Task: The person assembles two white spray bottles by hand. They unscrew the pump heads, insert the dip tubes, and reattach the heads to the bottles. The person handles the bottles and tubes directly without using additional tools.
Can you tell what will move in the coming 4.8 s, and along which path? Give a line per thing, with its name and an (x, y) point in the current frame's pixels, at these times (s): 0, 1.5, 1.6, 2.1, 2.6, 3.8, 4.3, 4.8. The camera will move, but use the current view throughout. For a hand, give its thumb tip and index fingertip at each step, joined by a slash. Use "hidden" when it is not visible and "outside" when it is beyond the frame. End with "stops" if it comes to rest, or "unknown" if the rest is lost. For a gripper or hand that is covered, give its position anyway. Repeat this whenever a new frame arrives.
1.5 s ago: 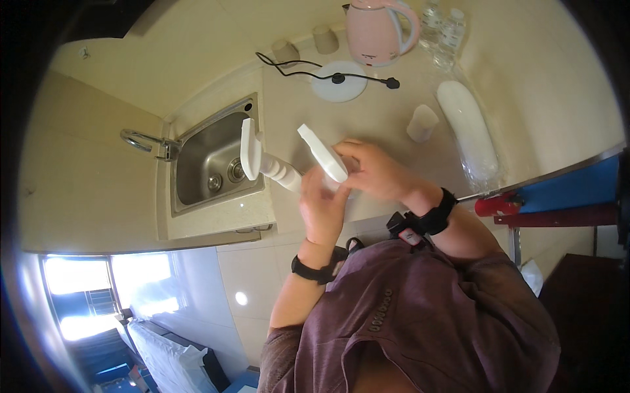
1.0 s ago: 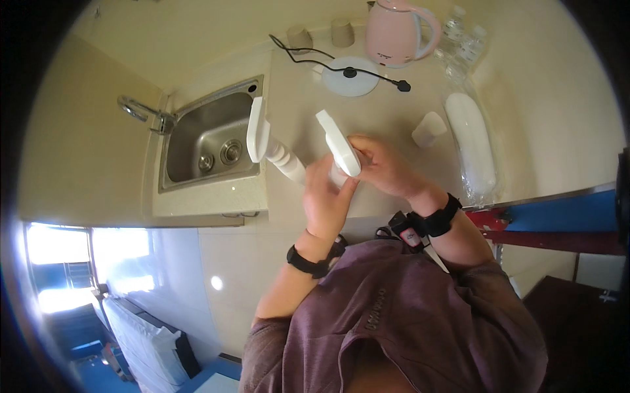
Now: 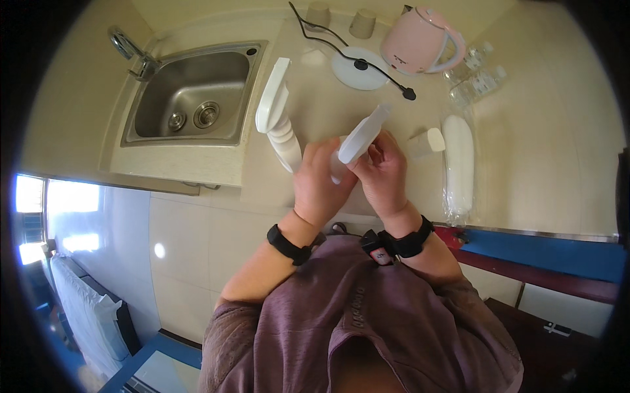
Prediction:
plain white round bottle: (338, 167) (375, 169) (374, 172) (375, 173) (377, 181) (448, 186) (444, 179) (449, 172)
large white spray head with dip tube: (362, 136) (422, 129) (419, 132) (419, 135) (413, 143) (469, 157) (471, 151) (471, 158)
left hand: (354, 169)/(339, 142) (300, 229)/(289, 208) (298, 227)/(287, 207) (302, 228)/(291, 208) (303, 232)/(293, 212) (482, 168)/(488, 146) (493, 162)/(503, 135) (492, 152)/(514, 151)
right hand: (349, 152)/(357, 143) (393, 143)/(394, 119) (391, 146)/(393, 119) (392, 153)/(390, 125) (392, 164)/(384, 128) (443, 166)/(437, 147) (435, 156)/(435, 140) (445, 159)/(439, 144)

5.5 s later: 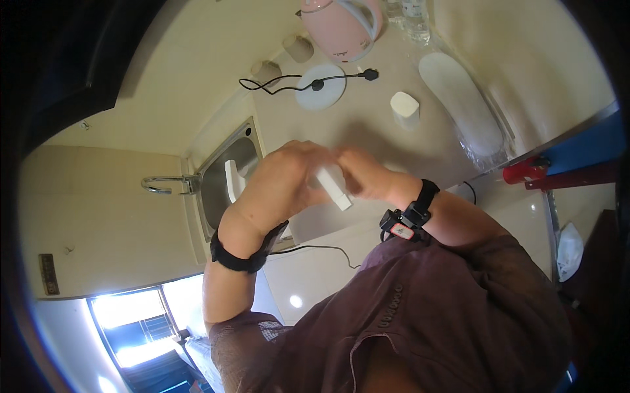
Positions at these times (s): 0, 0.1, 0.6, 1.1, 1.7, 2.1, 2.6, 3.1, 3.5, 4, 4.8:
plain white round bottle: (350, 187) (352, 185) (361, 180) (343, 185) (341, 177) (345, 175) (350, 170) (345, 176) stops
large white spray head with dip tube: (332, 185) (329, 183) (332, 176) (328, 169) (313, 149) (322, 162) (330, 158) (321, 181) (329, 181) (332, 152) (332, 151)
left hand: (326, 197)/(335, 157) (326, 197)/(333, 156) (332, 191)/(333, 146) (333, 182)/(321, 150) (324, 145)/(297, 129) (311, 185)/(340, 154) (335, 161)/(320, 130) (304, 170)/(341, 140) (323, 186)/(342, 160) (345, 160)/(327, 152) (343, 156)/(320, 159)
right hand: (333, 181)/(322, 175) (334, 175)/(319, 169) (337, 173)/(321, 168) (331, 182)/(316, 165) (333, 189)/(325, 163) (335, 188)/(326, 164) (340, 181)/(332, 159) (336, 182)/(327, 160) (336, 183)/(326, 160) (329, 182)/(324, 161) (330, 188)/(324, 167)

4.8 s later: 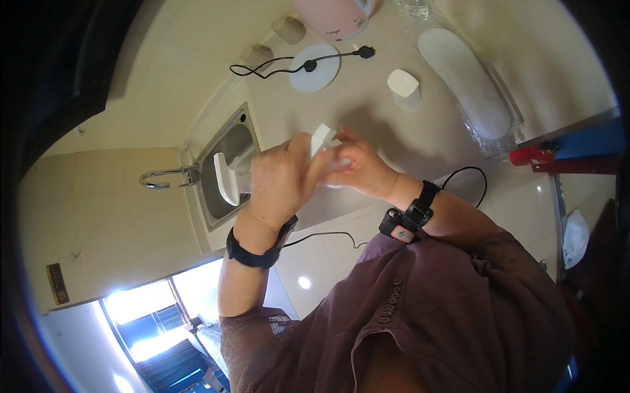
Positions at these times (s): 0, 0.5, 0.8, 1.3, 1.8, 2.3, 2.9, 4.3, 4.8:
plain white round bottle: (337, 170) (334, 164) (346, 179) (343, 180) (351, 196) (352, 205) (350, 202) stops
large white spray head with dip tube: (319, 144) (306, 151) (313, 160) (318, 161) (330, 182) (328, 193) stops
cream cleaner bottle with purple label: (245, 183) (245, 183) (245, 183) (254, 224) (237, 287) (254, 310) (246, 300) (242, 308) (233, 322)
cream-white spray head with dip tube: (225, 179) (225, 179) (225, 179) (229, 201) (207, 272) (228, 298) (223, 284) (216, 294) (212, 306)
left hand: (329, 151)/(304, 155) (284, 171)/(271, 157) (238, 231)/(236, 229) (232, 212)/(217, 196) (208, 280)/(200, 272) (230, 304)/(225, 300) (225, 292)/(218, 287) (220, 305)/(208, 294) (216, 327)/(204, 315)
right hand: (320, 183)/(312, 161) (313, 186)/(309, 162) (300, 202)/(293, 187) (291, 216)/(281, 195) (286, 252)/(285, 227) (289, 268)/(286, 243) (285, 261)/(282, 238) stops

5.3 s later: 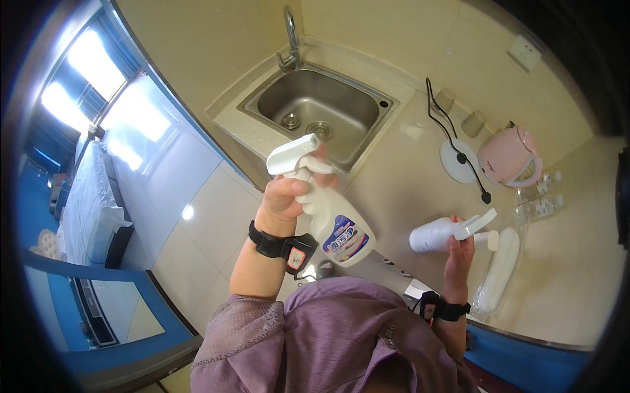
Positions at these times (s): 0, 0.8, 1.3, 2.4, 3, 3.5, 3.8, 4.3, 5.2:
plain white round bottle: (433, 236) (436, 215) stops
large white spray head with dip tube: (474, 225) (475, 196) stops
cream cleaner bottle with purple label: (337, 227) (419, 207) (421, 223) (429, 181) (451, 177) (464, 178) (465, 176) stops
cream-white spray head with dip tube: (293, 155) (407, 148) (424, 162) (428, 144) (458, 145) (472, 150) (482, 133) (499, 64) (480, 29)
left hand: (299, 189)/(321, 148) (424, 164)/(424, 147) (435, 180)/(436, 168) (445, 173)/(442, 147) (481, 168)/(464, 149) (486, 175)/(484, 156) (499, 161)/(495, 144) (510, 94)/(495, 76) (477, 52)/(468, 46)
right hand: (454, 237)/(456, 218) (433, 240)/(440, 209) (416, 225)/(406, 201) (421, 188)/(431, 165) (451, 174)/(465, 167) (462, 180)/(474, 170) (464, 183)/(473, 172) (467, 180)/(478, 170) (463, 180)/(478, 168)

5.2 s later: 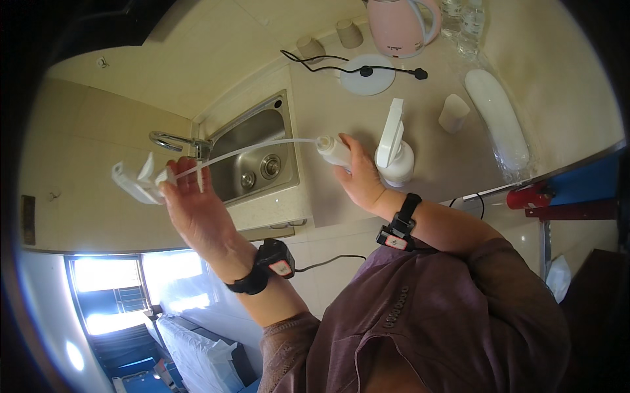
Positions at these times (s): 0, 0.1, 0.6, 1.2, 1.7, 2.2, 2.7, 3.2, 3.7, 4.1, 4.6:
plain white round bottle: (397, 164) (397, 164) (397, 164) (397, 164) (398, 149) (390, 156) (394, 162) (382, 158) stops
large white spray head with dip tube: (390, 134) (390, 134) (390, 134) (390, 134) (395, 118) (388, 122) (391, 129) (383, 124) (388, 121) stops
cream cleaner bottle with purple label: (338, 153) (338, 153) (345, 154) (380, 139) stops
cream-white spray head with dip tube: (140, 183) (150, 176) (228, 105) (352, 115) (361, 118) stops
left hand: (160, 191)/(167, 164) (171, 184)/(179, 160) (253, 108)/(246, 103) (355, 120)/(353, 116) (341, 131)/(339, 114) (441, 133)/(429, 116) (438, 132)/(414, 118) (442, 128)/(421, 116) (452, 125)/(434, 117) (464, 116)/(439, 110) (464, 119)/(440, 115)
right hand: (339, 166)/(343, 137) (338, 169)/(345, 135) (362, 193)/(359, 144) (430, 165)/(430, 151) (425, 146)/(423, 111) (432, 146)/(425, 109) (412, 155)/(414, 123) (421, 150)/(421, 117) (436, 146)/(434, 114) (444, 141)/(446, 112) (443, 145)/(446, 112)

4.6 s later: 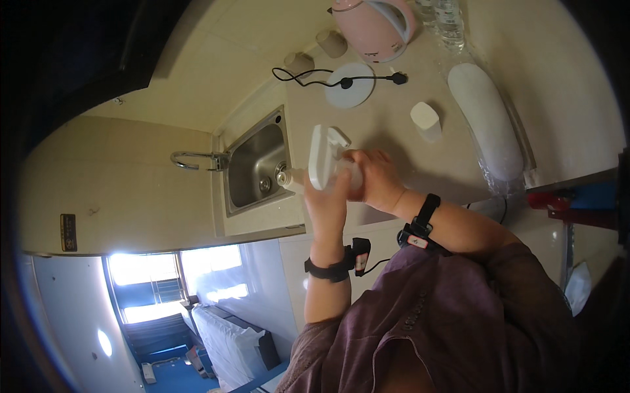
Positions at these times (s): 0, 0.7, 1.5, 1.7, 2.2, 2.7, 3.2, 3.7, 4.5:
plain white round bottle: (351, 176) (351, 174) (350, 175) (351, 176) (351, 177) (348, 179) (347, 179) (345, 182) (339, 193)
large white spray head with dip tube: (320, 157) (320, 157) (305, 162) (283, 161) (208, 189) (178, 204) (164, 210) (155, 228) (166, 243)
left hand: (344, 170)/(331, 165) (345, 170)/(333, 161) (334, 169)/(321, 157) (312, 170)/(300, 157) (227, 207)/(225, 185) (194, 220)/(193, 195) (179, 228)/(179, 198) (168, 241)/(165, 218) (174, 252)/(173, 237)
right hand: (342, 189)/(347, 156) (344, 187)/(349, 155) (344, 191)/(348, 156) (345, 193)/(350, 158) (346, 195)/(349, 160) (343, 196)/(344, 161) (340, 196)/(342, 162) (337, 200)/(338, 165) (328, 211)/(328, 179)

